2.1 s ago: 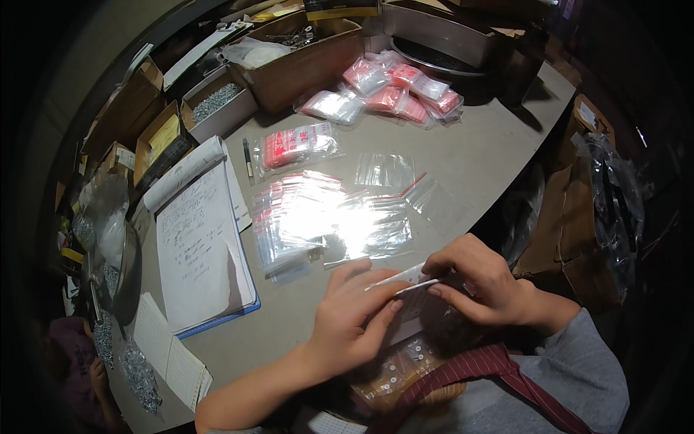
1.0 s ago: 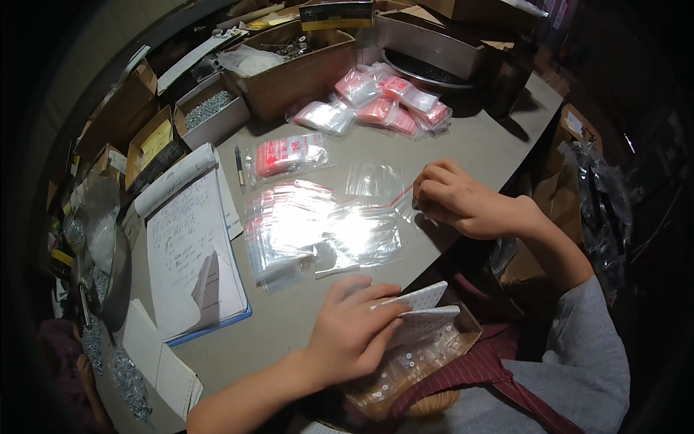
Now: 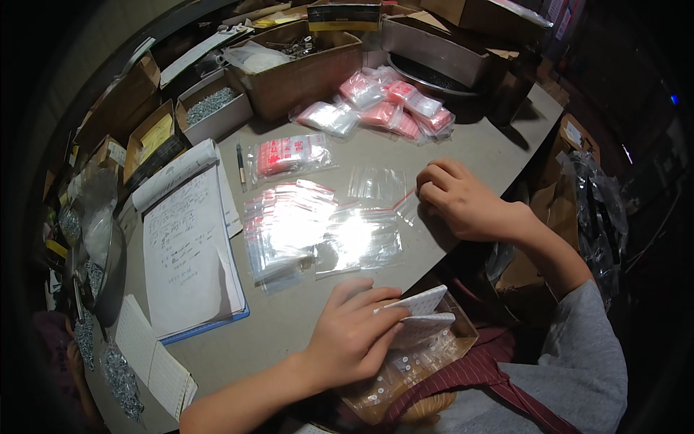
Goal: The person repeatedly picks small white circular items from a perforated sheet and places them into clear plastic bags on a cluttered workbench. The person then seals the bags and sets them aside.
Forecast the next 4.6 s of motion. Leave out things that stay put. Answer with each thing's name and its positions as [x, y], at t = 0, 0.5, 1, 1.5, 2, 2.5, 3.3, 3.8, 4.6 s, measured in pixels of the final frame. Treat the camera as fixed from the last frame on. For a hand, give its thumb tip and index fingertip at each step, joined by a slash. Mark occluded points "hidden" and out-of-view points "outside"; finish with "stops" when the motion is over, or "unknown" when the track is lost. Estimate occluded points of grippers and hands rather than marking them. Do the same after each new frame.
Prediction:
folded white sticker sheets: [416, 315] [410, 318] [407, 347] [407, 350] [419, 337] [420, 342] [403, 306] [402, 318] [399, 322]
left hand: [393, 326]/[405, 312] [386, 327]/[403, 313] [396, 335]/[400, 324] [400, 339]/[408, 324] [399, 338]/[405, 328] [382, 336]/[393, 327] [371, 300]/[376, 289] [377, 303]/[374, 301] [356, 294]/[355, 301]
right hand: [440, 208]/[429, 196] [423, 292]/[404, 272] [408, 310]/[392, 295] [404, 308]/[394, 297] [430, 223]/[424, 206] [433, 229]/[439, 201] [446, 281]/[442, 248] [431, 303]/[422, 274] [414, 300]/[407, 283]

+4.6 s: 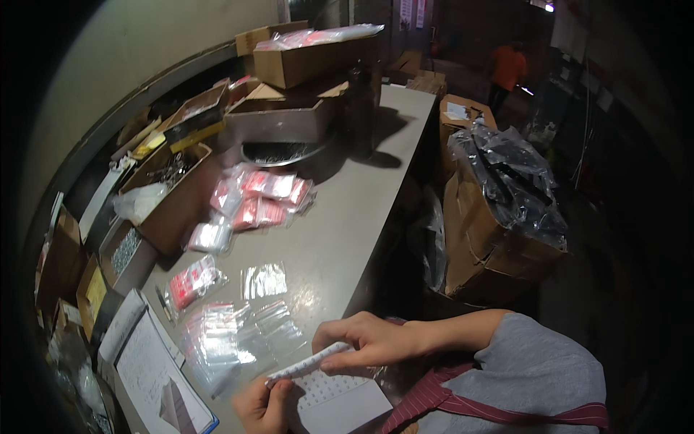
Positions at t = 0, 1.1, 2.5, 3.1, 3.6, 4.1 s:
folded white sticker sheets: [331, 388] [326, 398] [341, 379] [327, 374] [336, 378] [329, 385]
small bunch of clear zip bags: [271, 334] [271, 334] [271, 334] [271, 334] [262, 348] [260, 337]
left hand: [284, 381]/[292, 384] [303, 380]/[299, 381] [333, 402]/[331, 390] [315, 389]/[309, 379] [329, 397]/[325, 385] [315, 377]/[309, 371]
right hand: [326, 370]/[320, 356] [343, 362]/[313, 352] [273, 259]/[271, 246] [290, 309]/[289, 295] [274, 332]/[255, 327] [307, 335]/[291, 325]

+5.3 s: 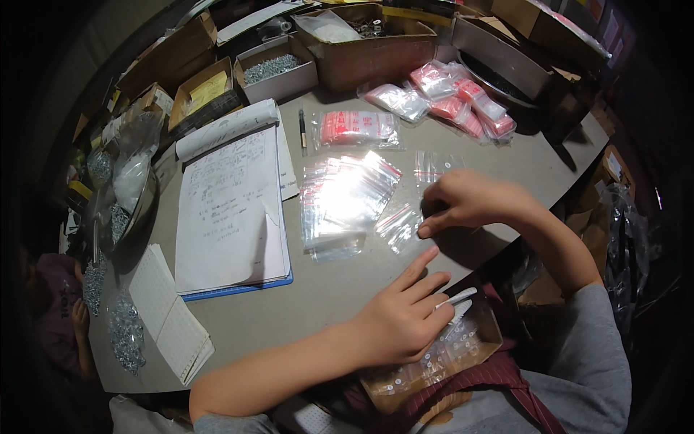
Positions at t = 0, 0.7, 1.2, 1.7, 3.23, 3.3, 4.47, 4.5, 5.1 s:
folded white sticker sheets: [458, 304] [444, 294] [448, 285] [448, 302] [443, 295] [443, 298] [448, 301] [447, 301] [443, 295]
small bunch of clear zip bags: [410, 220] [426, 217] stops
left hand: [438, 322]/[443, 311] [429, 305]/[441, 289] [425, 292]/[429, 277] [422, 292]/[426, 280] [422, 300]/[431, 283] [420, 299]/[429, 283] [417, 301]/[433, 289] [417, 300]/[433, 289] [410, 305]/[437, 288]
right hand: [421, 233]/[437, 215] [467, 281]/[459, 264] [476, 275]/[475, 250] [474, 264]/[466, 252] [468, 285]/[460, 249] [469, 284]/[459, 251] [479, 283]/[483, 269] [479, 283]/[482, 269] [483, 281]/[464, 251]

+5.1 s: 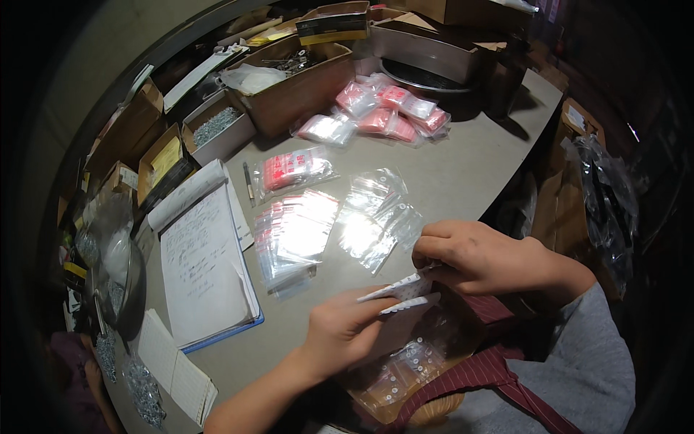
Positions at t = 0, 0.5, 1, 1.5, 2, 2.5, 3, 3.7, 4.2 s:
folded white sticker sheets: [403, 304] [404, 304] [404, 306] [402, 308] [395, 311] [399, 310] [404, 306] [416, 304] [421, 304]
small bunch of clear zip bags: [377, 232] [377, 232] [377, 232] [377, 232] [377, 232] [377, 232] [371, 238] [368, 244] [348, 236]
left hand: [374, 320]/[394, 299] [377, 323]/[397, 303] [377, 324]/[398, 303] [376, 318]/[393, 297] [381, 311]/[386, 293] [385, 310]/[388, 293] [387, 312]/[392, 297] [394, 327]/[410, 308] [395, 324]/[412, 306]
right hand: [443, 280]/[414, 258] [446, 283]/[409, 257] [436, 279]/[429, 267] [435, 277]/[427, 265] [436, 286]/[419, 269] [419, 236]/[418, 227] [396, 211]/[396, 197] [366, 229]/[355, 218] [370, 251]/[355, 242]

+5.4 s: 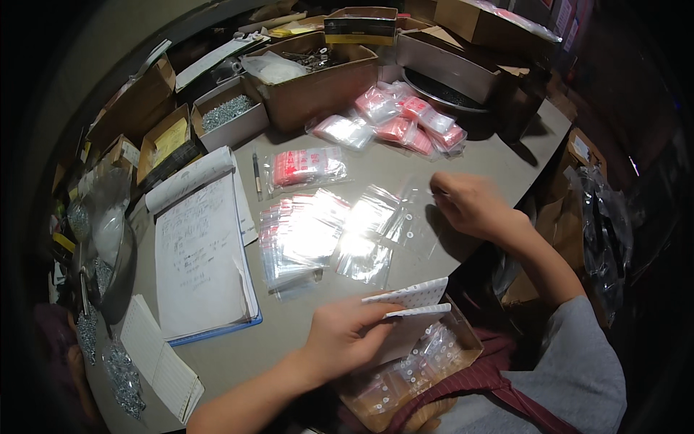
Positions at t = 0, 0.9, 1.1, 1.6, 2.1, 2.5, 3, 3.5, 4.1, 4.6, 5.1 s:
folded white sticker sheets: [410, 312] [418, 317] [414, 333] [429, 392] [437, 364] [428, 343] [416, 327] [404, 335] [427, 317] [424, 319] [422, 322]
clear zip bag: [388, 206] [387, 205] [379, 247] hidden hidden hidden hidden hidden hidden hidden hidden
small bunch of clear zip bags: [371, 250] [372, 247] [382, 277] [415, 340] [425, 332] hidden hidden hidden hidden hidden hidden
small stack of clear zip bags: hidden hidden hidden hidden [303, 239] [362, 256] [375, 247] stops
clear zip bag: hidden hidden hidden hidden hidden hidden [403, 220] [403, 220] [397, 219] [399, 217] [419, 195]
left hand: [387, 323]/[398, 306] [393, 337]/[401, 323] [394, 342]/[399, 327] [403, 405]/[424, 399] [411, 376]/[423, 365] [411, 354]/[418, 340] [399, 320]/[400, 322] [396, 314]/[397, 323] [404, 337]/[411, 319] [407, 341]/[416, 327] [405, 344]/[415, 328]
right hand: [438, 203]/[436, 192] [412, 225]/[390, 191] [413, 276]/[385, 250] [448, 347]/[427, 349] [311, 261]/[288, 215] [390, 303]/[347, 255] [437, 276]/[415, 252] [425, 316]/[415, 294] [409, 233]/[411, 229] [411, 222]/[411, 213] [416, 260]/[394, 245]

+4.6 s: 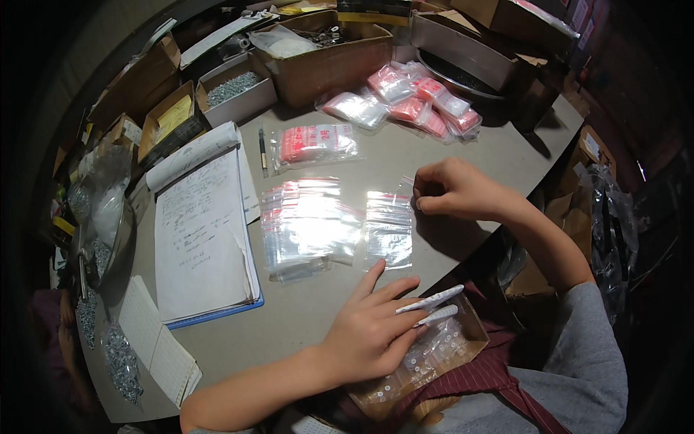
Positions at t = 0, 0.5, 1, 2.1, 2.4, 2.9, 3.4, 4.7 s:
folded white sticker sheets: [434, 307] [431, 310] [430, 313] [429, 320] [433, 329] [418, 324] [430, 326] [420, 320]
small stack of clear zip bags: [388, 229] [388, 229] [405, 235] [398, 227] [391, 249] [388, 264] [388, 256] [389, 254]
clear zip bag: [413, 199] [441, 176] stops
clear zip bag: hidden hidden hidden hidden [382, 219] [381, 220] [395, 192] [402, 188]
left hand: [415, 329]/[425, 315] [413, 332]/[424, 316] [410, 337]/[414, 326] [406, 346]/[411, 335] [406, 358]/[410, 346] [399, 353]/[396, 342] [411, 350]/[410, 343] [399, 336]/[430, 313]
right hand: [424, 205]/[424, 196] [427, 245]/[405, 228] [465, 230]/[449, 213] [437, 218]/[420, 204] [426, 265]/[402, 254] [420, 220]/[403, 202] [406, 194]/[393, 176] [447, 312]/[440, 297]

